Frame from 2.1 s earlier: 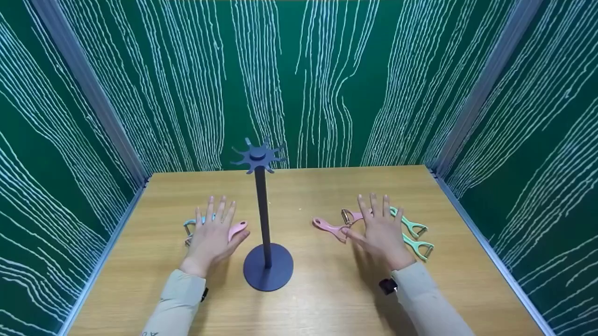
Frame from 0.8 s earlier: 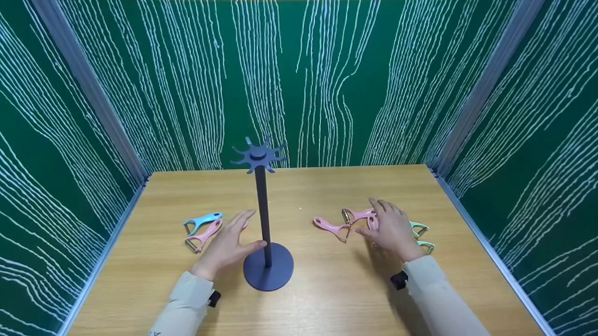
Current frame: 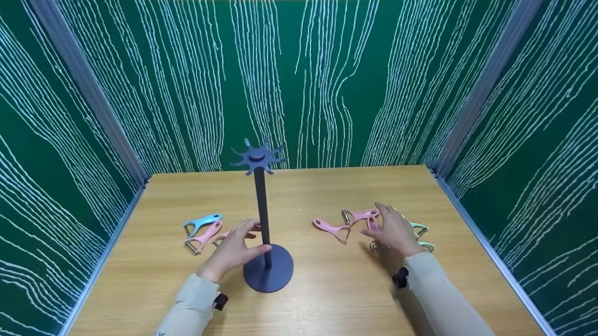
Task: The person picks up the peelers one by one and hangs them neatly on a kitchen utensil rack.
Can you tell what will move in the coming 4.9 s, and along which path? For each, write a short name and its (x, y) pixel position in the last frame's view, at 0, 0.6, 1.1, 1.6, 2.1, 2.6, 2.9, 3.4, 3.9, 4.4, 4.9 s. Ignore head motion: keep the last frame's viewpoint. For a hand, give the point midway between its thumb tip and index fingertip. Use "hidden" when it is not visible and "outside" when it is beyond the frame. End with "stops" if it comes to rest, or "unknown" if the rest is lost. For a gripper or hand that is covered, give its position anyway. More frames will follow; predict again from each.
pink peeler: (374, 231) (374, 231) (374, 231) (373, 230) (373, 230) (372, 230) (371, 227) (365, 222) (358, 219) (356, 220) (350, 214)
right hand: (381, 215) (384, 218) (384, 221) (383, 224) (382, 228) (383, 229) (382, 224) (375, 219) (370, 217) (367, 217) (362, 211)

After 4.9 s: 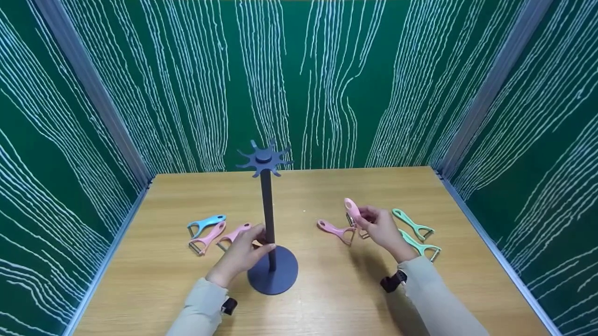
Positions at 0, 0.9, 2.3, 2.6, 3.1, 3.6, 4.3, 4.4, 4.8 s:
pink peeler: (356, 217) (348, 207) (328, 204) (320, 204) (310, 203) (296, 198) (283, 194) (281, 194) (270, 195)
right hand: (367, 213) (358, 206) (339, 205) (332, 206) (322, 208) (310, 201) (297, 192) (295, 193) (284, 199)

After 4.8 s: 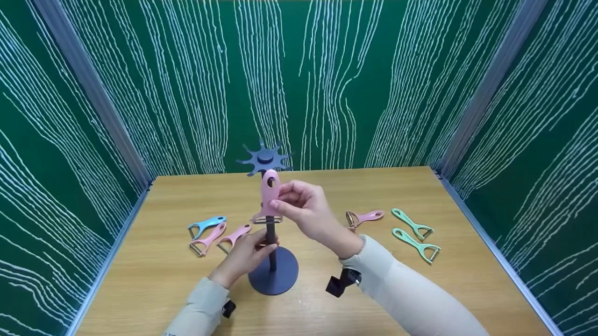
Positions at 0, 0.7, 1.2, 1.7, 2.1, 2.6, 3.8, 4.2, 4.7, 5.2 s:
right hand: (284, 198) (291, 193) (314, 186) (333, 187) (340, 193) (344, 200) (344, 217) (344, 221) (345, 224) (345, 226)

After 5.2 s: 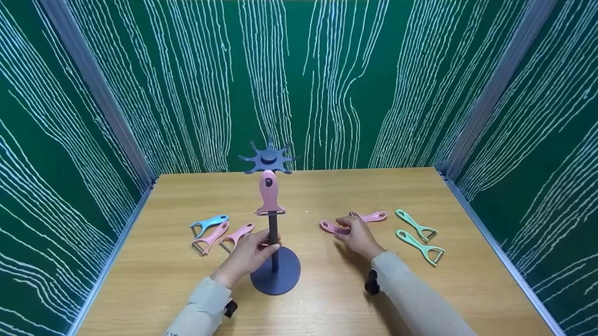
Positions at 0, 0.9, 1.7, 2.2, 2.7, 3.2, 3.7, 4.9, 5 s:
pink peeler: (334, 229) (334, 226) (334, 232) (334, 231) (335, 225) (333, 220) (329, 214) (319, 210) (318, 208)
right hand: (347, 226) (350, 228) (349, 235) (346, 230) (347, 226) (344, 220) (341, 215) (330, 211) (329, 210)

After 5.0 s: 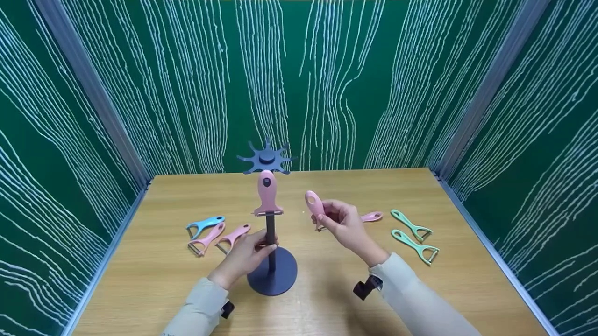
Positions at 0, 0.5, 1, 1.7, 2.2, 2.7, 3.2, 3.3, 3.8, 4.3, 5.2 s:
pink peeler: (317, 209) (313, 206) (312, 203) (306, 195) (298, 190) (292, 190) (281, 192) (278, 193) stops
right hand: (326, 211) (324, 208) (323, 205) (318, 198) (310, 189) (303, 185) (293, 193) (290, 194) (292, 194) (320, 189) (363, 192)

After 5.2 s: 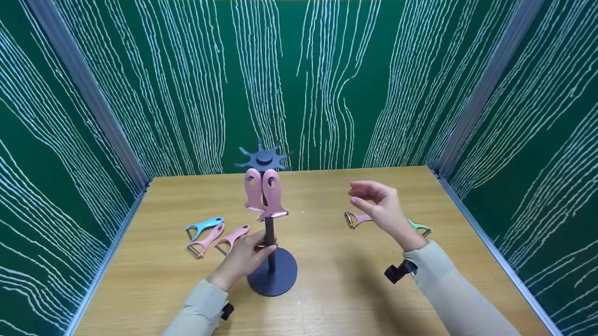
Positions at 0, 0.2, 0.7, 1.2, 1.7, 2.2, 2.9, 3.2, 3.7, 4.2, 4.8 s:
green peeler: (413, 244) (413, 244) (413, 244) (413, 244) (413, 244) (413, 244) (407, 236) (408, 236) (406, 235) (401, 230) (395, 222)
right hand: (363, 191) (368, 192) (383, 198) (394, 205) (403, 214) (412, 228) (419, 238) (422, 240) (419, 239) (414, 228) (405, 222)

